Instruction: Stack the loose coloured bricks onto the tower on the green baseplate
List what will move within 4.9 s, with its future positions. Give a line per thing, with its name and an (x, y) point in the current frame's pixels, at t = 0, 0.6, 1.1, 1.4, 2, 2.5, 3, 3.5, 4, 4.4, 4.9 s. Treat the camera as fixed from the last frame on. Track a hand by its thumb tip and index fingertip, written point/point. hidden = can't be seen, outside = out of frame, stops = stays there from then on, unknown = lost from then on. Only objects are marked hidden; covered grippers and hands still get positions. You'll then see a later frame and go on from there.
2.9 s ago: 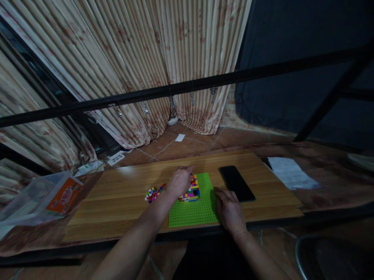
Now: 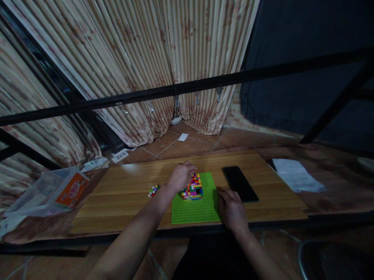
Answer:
left hand: (193, 170)/(198, 172) (196, 175)/(201, 172) (194, 176)/(202, 171) (194, 176)/(202, 171) (173, 177)/(179, 167) (166, 187)/(171, 185) (169, 186)/(172, 187) (189, 176)/(193, 176) (196, 175)/(202, 170) stops

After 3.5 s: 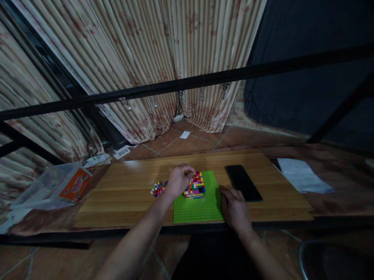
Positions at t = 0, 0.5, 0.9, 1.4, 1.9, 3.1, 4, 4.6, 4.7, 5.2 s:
left hand: (192, 173)/(196, 174) (199, 173)/(205, 168) (200, 173)/(205, 170) (200, 174)/(206, 171) (200, 174)/(206, 171) (199, 174)/(205, 170) (198, 174)/(205, 170) (198, 174)/(205, 174) (197, 174)/(205, 174) (194, 170)/(200, 166)

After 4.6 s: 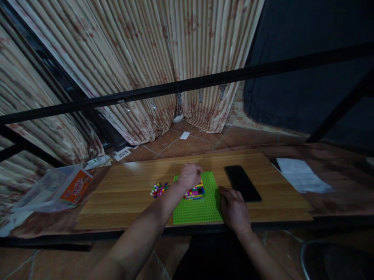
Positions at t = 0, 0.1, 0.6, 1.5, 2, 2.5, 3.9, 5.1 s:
left hand: (197, 175)/(204, 174) (196, 175)/(204, 174) (194, 171)/(199, 167) (195, 170)/(198, 167) (147, 194)/(150, 188) (153, 196)/(157, 190) (153, 195)/(157, 193) (182, 178)/(185, 177)

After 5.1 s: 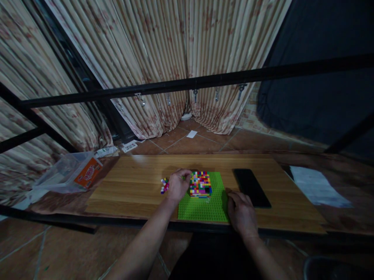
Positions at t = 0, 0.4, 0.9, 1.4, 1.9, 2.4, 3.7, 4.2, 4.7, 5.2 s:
left hand: (189, 175)/(193, 174) (189, 172)/(190, 168) (193, 172)/(196, 171) (192, 172)/(195, 171) (160, 195)/(159, 191) (163, 193)/(166, 189) (195, 173)/(198, 174) (196, 174)/(199, 172) (195, 174)/(195, 167) (139, 180)/(138, 175)
right hand: (231, 198)/(226, 195) (230, 199)/(226, 195) (230, 198)/(226, 195) (230, 199)/(226, 196) (230, 200)/(227, 197) (230, 200)/(227, 197) (231, 199)/(227, 196) (231, 199)/(227, 196) (230, 199)/(227, 196) (224, 192)/(222, 190)

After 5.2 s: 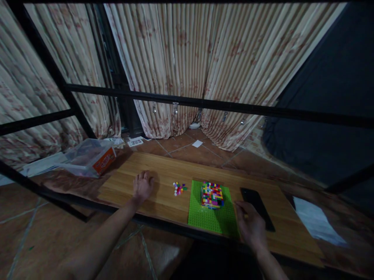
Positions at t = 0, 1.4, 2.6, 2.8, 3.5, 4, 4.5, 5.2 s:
right hand: (236, 206)/(232, 205) (212, 198)/(208, 193) (207, 187)/(208, 179) (207, 187)/(208, 179) (209, 184)/(209, 183) (209, 182)/(208, 182) (251, 206)/(254, 205) (244, 204)/(263, 205)

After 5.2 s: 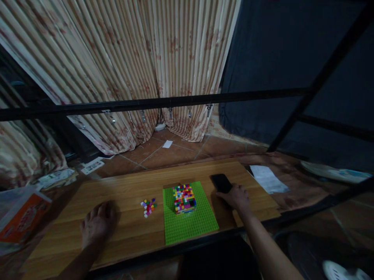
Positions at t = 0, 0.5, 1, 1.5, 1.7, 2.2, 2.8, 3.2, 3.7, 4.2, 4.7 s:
small green toy brick: hidden hidden hidden hidden hidden (155, 205) (155, 205) (154, 207) (154, 210) (178, 208) hidden
right hand: (218, 193)/(233, 186) (216, 193)/(230, 185) (231, 196)/(227, 189) (230, 181)/(232, 190) (234, 182)/(234, 189) (247, 191)/(247, 191) (163, 233)/(155, 232) (161, 208)/(154, 207) (153, 210)/(153, 208) (181, 209)/(180, 204) (185, 191)/(184, 189)

